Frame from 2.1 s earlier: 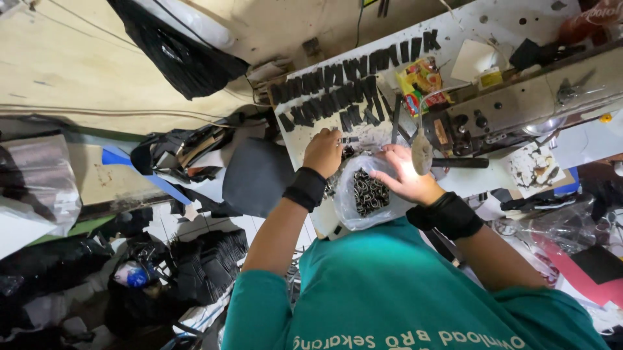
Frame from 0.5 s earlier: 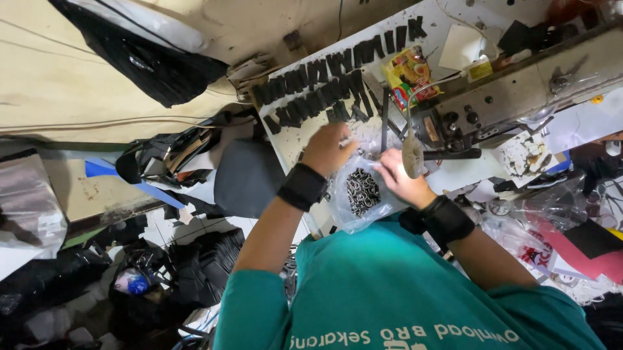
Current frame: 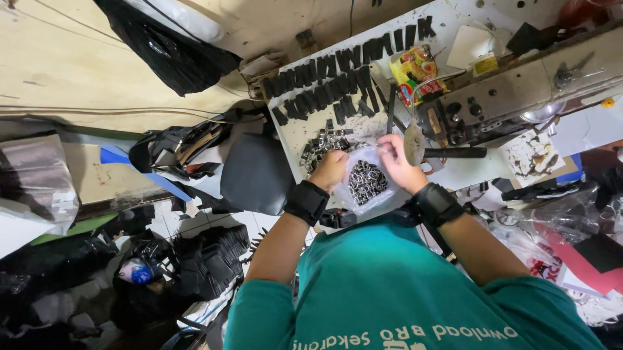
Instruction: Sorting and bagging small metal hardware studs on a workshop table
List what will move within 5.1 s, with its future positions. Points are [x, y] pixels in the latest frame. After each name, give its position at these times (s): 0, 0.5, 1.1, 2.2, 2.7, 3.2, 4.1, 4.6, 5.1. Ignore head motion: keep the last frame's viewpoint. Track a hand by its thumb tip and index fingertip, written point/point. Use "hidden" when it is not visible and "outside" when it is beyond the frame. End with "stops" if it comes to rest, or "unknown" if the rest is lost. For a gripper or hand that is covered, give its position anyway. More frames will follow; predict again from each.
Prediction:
clear plastic bag of metal clasps: [368, 182] [367, 183] [359, 185] [365, 184] [359, 184] [357, 182] stops
left hand: [346, 158]/[351, 162] [350, 194]/[340, 172] [329, 180]/[332, 180] [361, 164]/[358, 164] [375, 213]/[361, 194] [373, 213]/[361, 215] [335, 114]/[323, 113] [337, 115]/[328, 115] [328, 115]/[323, 115]
right hand: [380, 152]/[379, 141] [382, 159]/[381, 163] [364, 214]/[365, 201] [379, 176]/[377, 172] [376, 175]/[376, 162] [374, 157]/[378, 159] [383, 155]/[386, 148] [384, 157]/[385, 153] [382, 159]/[382, 153]

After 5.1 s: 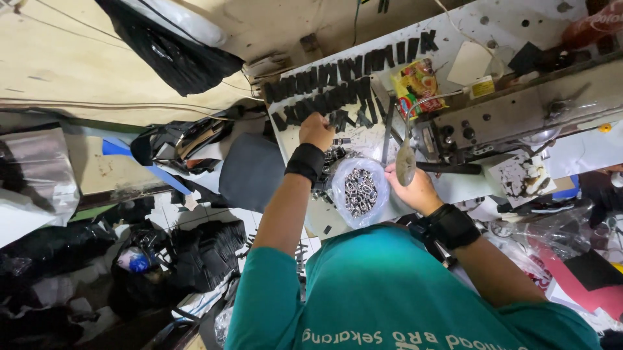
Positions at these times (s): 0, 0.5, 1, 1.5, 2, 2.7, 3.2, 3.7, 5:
small bunch of black strips: [338, 121] [345, 153] [365, 183] [364, 187] [370, 186] [365, 194] stops
short black strip: hidden hidden hidden [379, 182] [383, 188] [376, 208] stops
left hand: [332, 126]/[327, 125] [339, 166]/[335, 160] [361, 194]/[356, 191] [352, 195]/[355, 193] [367, 201]/[375, 189] [354, 208]/[354, 209] stops
right hand: [386, 175]/[386, 168] [370, 174]/[371, 170] [372, 185]/[377, 185] [380, 187]/[380, 179] [379, 191]/[379, 186] [375, 209]/[371, 204] stops

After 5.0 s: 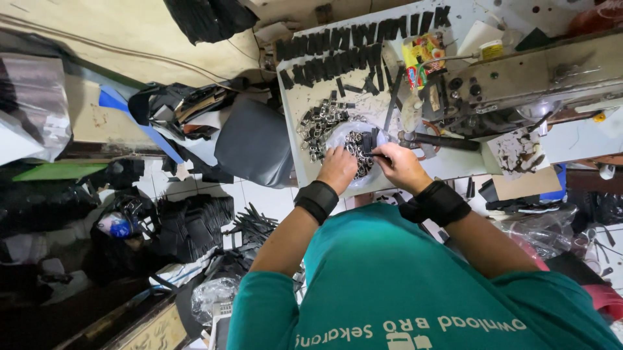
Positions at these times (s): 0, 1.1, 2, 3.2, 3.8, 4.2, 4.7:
short black strip: [377, 156] [375, 158] [373, 158] [367, 151] stops
left hand: [352, 165]/[351, 165] [348, 165]/[348, 163] [353, 170]/[350, 166] [352, 146]/[344, 145] [351, 145]/[346, 144] [355, 150]/[345, 141] [355, 150]/[353, 150]
right hand: [373, 158]/[371, 152] [371, 159]/[369, 153] [368, 161]/[366, 155] [369, 152]/[366, 152] [364, 155]/[362, 153] [364, 152]/[360, 144] [358, 159]/[356, 146]

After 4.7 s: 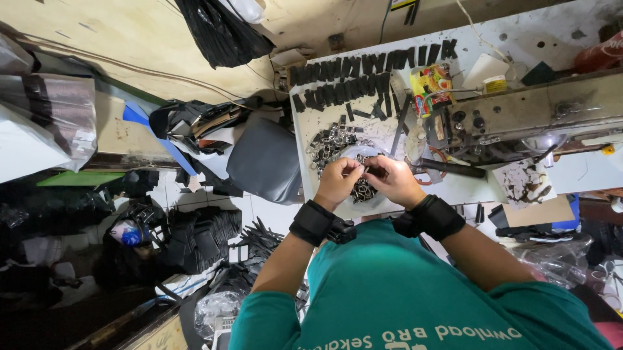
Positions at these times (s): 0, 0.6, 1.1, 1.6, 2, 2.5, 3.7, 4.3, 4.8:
short black strip: [372, 169] [366, 169] [363, 164] [368, 163] [366, 163] [365, 163] [365, 163] [362, 165] [358, 168]

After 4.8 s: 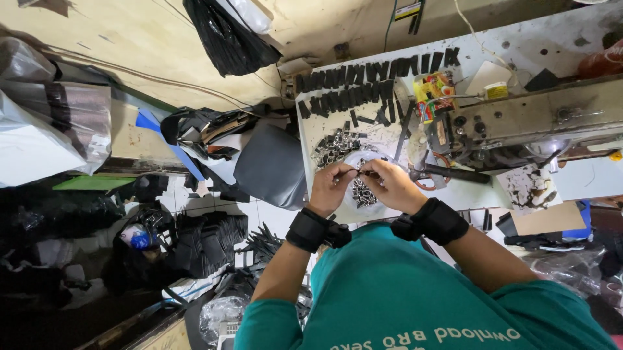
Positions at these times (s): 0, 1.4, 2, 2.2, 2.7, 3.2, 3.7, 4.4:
short black strip: [361, 172] [336, 133] hidden hidden hidden hidden hidden hidden
silver metal clasp: [354, 172] [332, 138] hidden hidden hidden hidden hidden hidden
short black strip: hidden hidden hidden hidden [377, 166] [372, 181] [382, 180] [376, 180]
left hand: [356, 171]/[356, 171] [340, 136]/[335, 135] [371, 174]/[372, 168] [373, 177]/[376, 167] [368, 180]/[366, 176] [365, 190]/[366, 181] [360, 189]/[361, 188] [358, 178]/[361, 173]
right hand: [362, 179]/[359, 170] [382, 182]/[383, 171] [384, 176]/[385, 165] [382, 176]/[382, 166] [382, 171]/[381, 168] [375, 182]/[372, 177] stops

